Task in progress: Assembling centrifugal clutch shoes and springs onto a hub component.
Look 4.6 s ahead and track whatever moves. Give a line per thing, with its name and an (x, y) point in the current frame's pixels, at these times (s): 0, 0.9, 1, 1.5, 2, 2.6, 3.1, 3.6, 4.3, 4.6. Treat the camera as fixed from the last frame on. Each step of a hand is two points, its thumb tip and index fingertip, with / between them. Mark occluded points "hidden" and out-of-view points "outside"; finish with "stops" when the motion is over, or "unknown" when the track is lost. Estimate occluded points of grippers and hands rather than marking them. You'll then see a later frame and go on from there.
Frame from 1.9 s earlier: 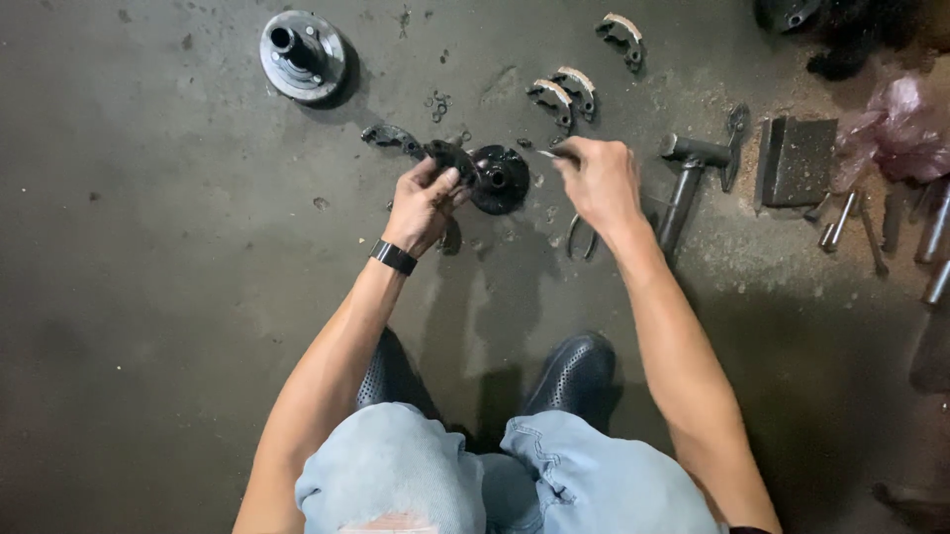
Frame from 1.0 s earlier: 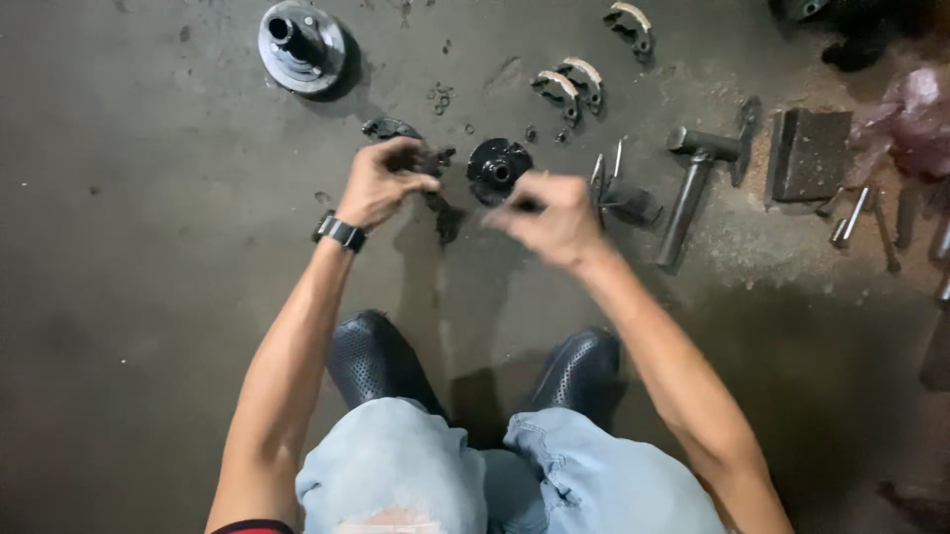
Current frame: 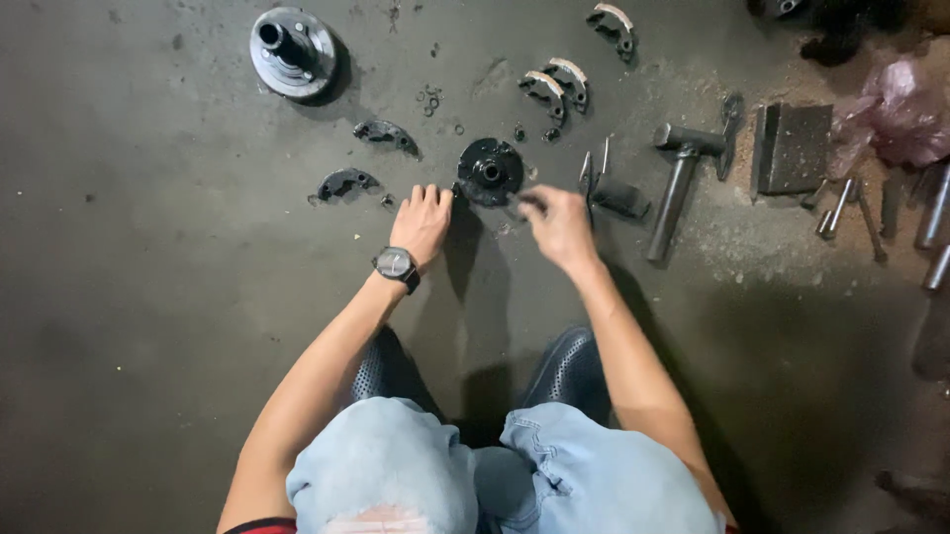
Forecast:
dark worn clutch shoe: (454, 200) (467, 170) (471, 175) (472, 173) (481, 191) (365, 190) (348, 189) (348, 189) (348, 189) hidden
dark worn clutch shoe: (386, 133) (386, 133) (386, 133) (386, 133) (386, 133) (386, 133) (423, 145) (463, 157) (472, 168) (342, 179)
thin metal pick rod: (522, 199) (515, 193) (513, 190) (497, 192) (575, 213) (561, 168) (503, 176) (489, 172) (549, 167) (605, 143)
left hand: (431, 223)/(437, 201) (460, 186)/(466, 165) (462, 189)/(466, 162) (469, 189)/(475, 173) (476, 197)/(475, 178) (360, 180)/(349, 145) (423, 160)/(426, 147) (460, 175)/(466, 155) (474, 189)/(482, 166) (364, 194)/(359, 174)
right hand: (525, 206)/(523, 196) (521, 200)/(520, 188) (519, 197)/(517, 183) (507, 198)/(504, 187) (479, 236)/(507, 223) (560, 176)/(555, 160) (507, 183)/(508, 168) (500, 178)/(500, 166) (539, 171)/(555, 167) (608, 151)/(610, 142)

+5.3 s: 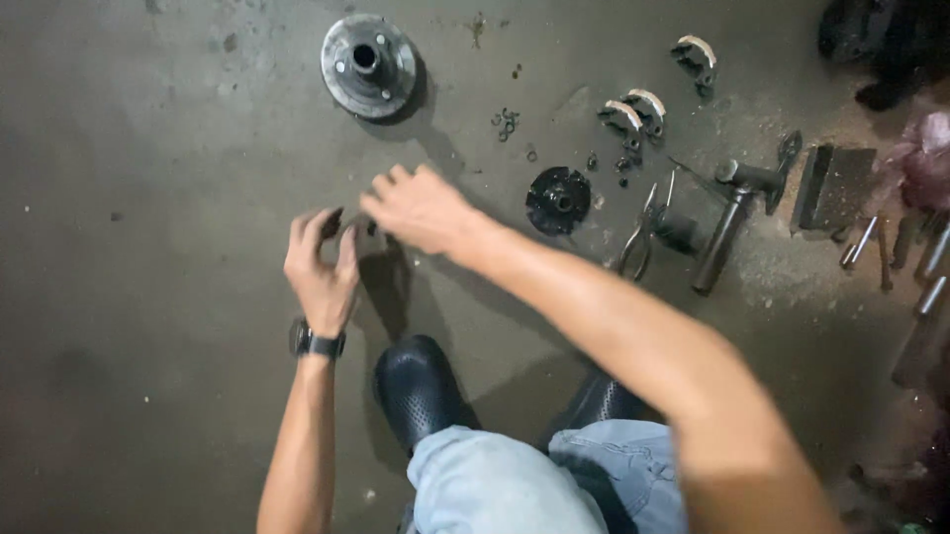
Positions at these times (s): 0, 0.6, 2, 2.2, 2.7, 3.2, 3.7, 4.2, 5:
black round clutch hub plate: (558, 200) (558, 200) (558, 200) (558, 200) (558, 200) (558, 200) (558, 200) (530, 157) (520, 169)
dark worn clutch shoe: (332, 225) (385, 238) hidden hidden hidden hidden hidden hidden hidden
left hand: (357, 231)/(341, 210) (399, 237)/(397, 229) (572, 236)/(561, 206) (591, 226)/(579, 195) (588, 219)/(575, 187) (612, 202)/(596, 174) (595, 206)/(582, 174) (526, 189)/(531, 160) (516, 195)/(516, 175)
right hand: (404, 219)/(381, 198) (387, 226)/(372, 227) outside/(848, 11) (808, 9)/(800, 25) (798, 19)/outside (751, 85)/(769, 63) (835, 20)/(847, 20) (547, 160)/(551, 144) (534, 219)/(530, 204)

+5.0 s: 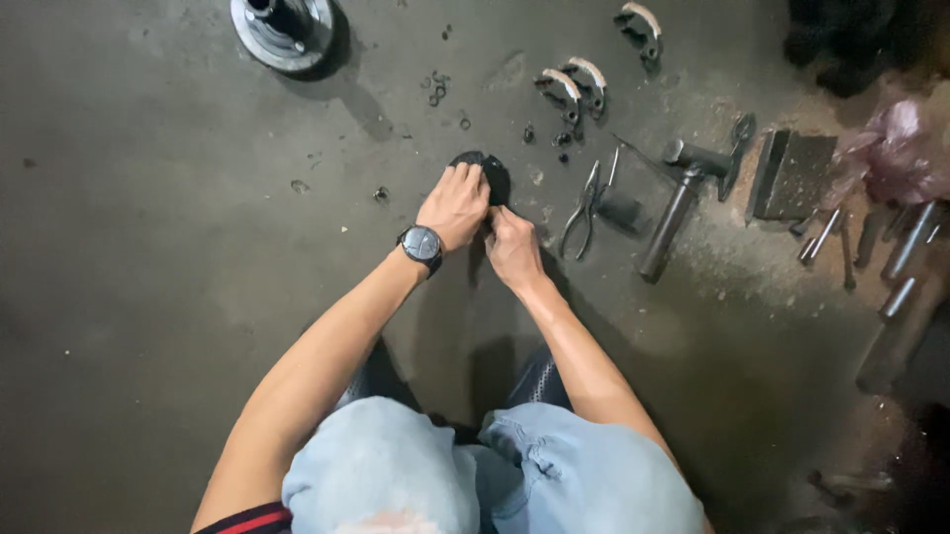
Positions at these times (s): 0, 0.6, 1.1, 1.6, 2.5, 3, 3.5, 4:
black round clutch hub plate: (479, 181) (472, 183) (468, 177) (468, 176) (472, 169) (475, 150) (473, 160) (478, 164)
clutch shoe with tan lining: (560, 86) (560, 86) (560, 86) (560, 86) (557, 83) (561, 93) (494, 236) (502, 169)
left hand: (475, 206)/(475, 186) (472, 204)/(477, 175) (469, 204)/(478, 180) (468, 201)/(473, 172) (413, 145)/(411, 125) (495, 142)/(488, 117) (476, 228)/(489, 205) (477, 177)/(473, 167)
right hand: (492, 231)/(487, 216) (487, 229)/(491, 202) (489, 220)/(493, 197) (475, 227)/(476, 207) (566, 107)/(579, 85) (557, 107)/(571, 71) (504, 236)/(502, 218) (504, 179)/(503, 141)

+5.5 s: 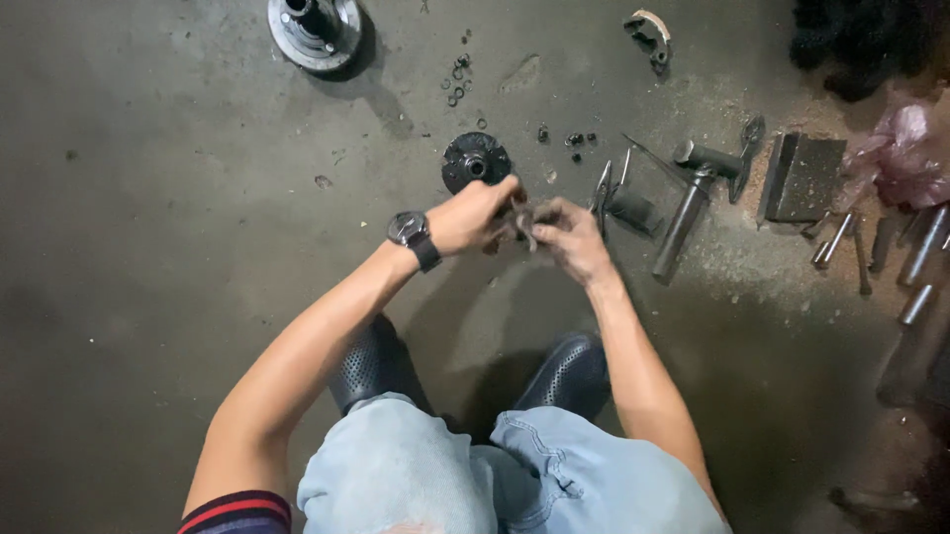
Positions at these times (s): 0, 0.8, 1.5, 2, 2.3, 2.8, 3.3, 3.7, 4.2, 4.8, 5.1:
black round clutch hub plate: (475, 163) (490, 169) (508, 168) (488, 172) (481, 166) (478, 182) (489, 188) (500, 183) (505, 192) (520, 194) (533, 202)
clutch shoe with tan lining: hidden hidden (444, 168) (432, 169) (416, 161) (432, 154) (423, 169) (450, 169) (485, 169) hidden hidden
clutch shoe with tan lining: (522, 224) (507, 215) (548, 207) (521, 213) (506, 217) (484, 240) (495, 246) (495, 234) (496, 219) hidden hidden
clutch shoe with tan lining: (650, 33) (650, 33) (622, 72) (522, 236) (523, 162) (512, 193) (501, 172) (522, 187) (532, 184) hidden hidden
left hand: (512, 223)/(515, 199) (482, 190)/(488, 170) (525, 194)/(527, 164) (499, 238)/(506, 226) (481, 181)/(479, 157) (476, 200)/(480, 182) (470, 195)/(482, 173) (497, 200)/(485, 143) (471, 233)/(447, 190) (498, 207)/(550, 161) (531, 245)/(551, 159)
right hand: (537, 227)/(533, 217) (501, 236)/(511, 195) (620, 88)/(627, 66) (538, 240)/(532, 224) (515, 186)/(522, 147) (513, 212)/(518, 173) (557, 184)/(581, 163) (563, 193)/(589, 160) (548, 204)/(557, 169) (568, 202)/(571, 171) (570, 212)/(578, 177)

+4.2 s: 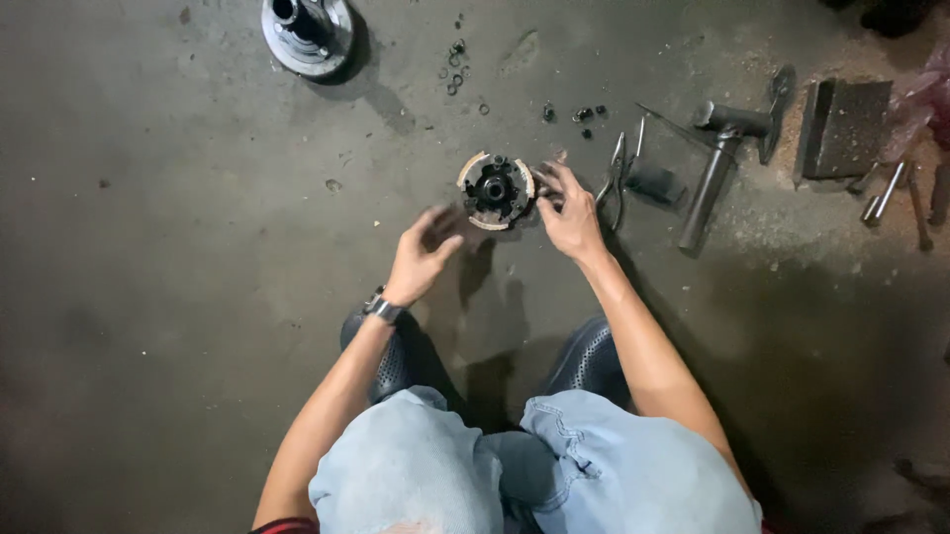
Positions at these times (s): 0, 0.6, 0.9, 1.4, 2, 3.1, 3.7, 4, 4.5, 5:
black round clutch hub plate: (496, 190) (512, 191) (521, 200) (516, 246) (524, 236) (523, 217) (537, 251) (526, 222) (532, 229) (514, 199)
left hand: (463, 236)/(437, 194) (492, 206)/(537, 155) (520, 246)/(531, 156) (521, 306)/(531, 188) (528, 308)/(516, 170) (532, 292)/(516, 149) (516, 296)/(558, 215) (533, 295)/(518, 155) (531, 299)/(536, 169) (507, 251)/(509, 145)
right hand: (541, 198)/(547, 161) (564, 193)/(565, 160) (561, 206)/(567, 168) (530, 304)/(546, 195) (555, 259)/(525, 202) (531, 274)/(538, 158) (579, 213)/(536, 194) (547, 272)/(531, 172) (542, 294)/(554, 170) (526, 246)/(536, 161)

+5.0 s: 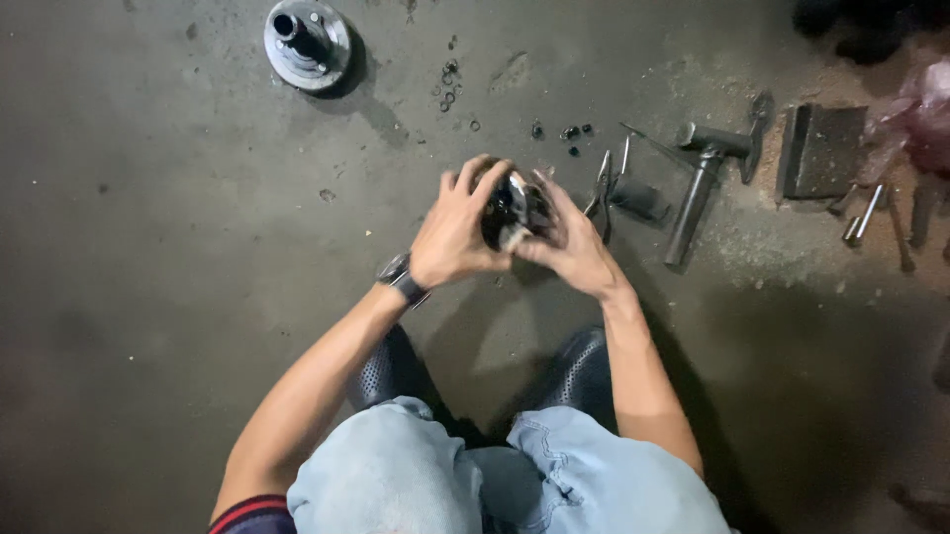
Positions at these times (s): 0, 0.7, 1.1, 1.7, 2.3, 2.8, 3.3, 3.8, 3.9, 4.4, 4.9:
black round clutch hub plate: (509, 212) (483, 199) (481, 198) (469, 179) (471, 186) (468, 187) (456, 185) (454, 197) (455, 195) (471, 189) (479, 189)
clutch shoe with tan lining: hidden hidden hidden (489, 201) (481, 232) (494, 218) (489, 196) (477, 189) (477, 186) (472, 163) (469, 159)
clutch shoe with tan lining: hidden (506, 182) (511, 223) (551, 200) (556, 224) (556, 224) (556, 224) (556, 224) (554, 224) (544, 220) (504, 229)
left hand: (502, 263)/(505, 161) (482, 241)/(461, 162) (487, 237)/(460, 164) (479, 214)/(433, 169) (463, 210)/(467, 174) (453, 209)/(468, 172) (465, 203)/(431, 166) (453, 217)/(438, 169) (457, 217)/(435, 179) (474, 234)/(453, 154) (469, 225)/(455, 151)
right hand: (520, 258)/(531, 177) (497, 184)/(526, 157) (521, 213)/(545, 190) (539, 211)/(553, 175) (477, 253)/(485, 211) (484, 228)/(493, 199) (487, 212)/(489, 174) (510, 205)/(509, 160) (510, 206)/(507, 156) (544, 242)/(549, 197) (511, 252)/(502, 202)

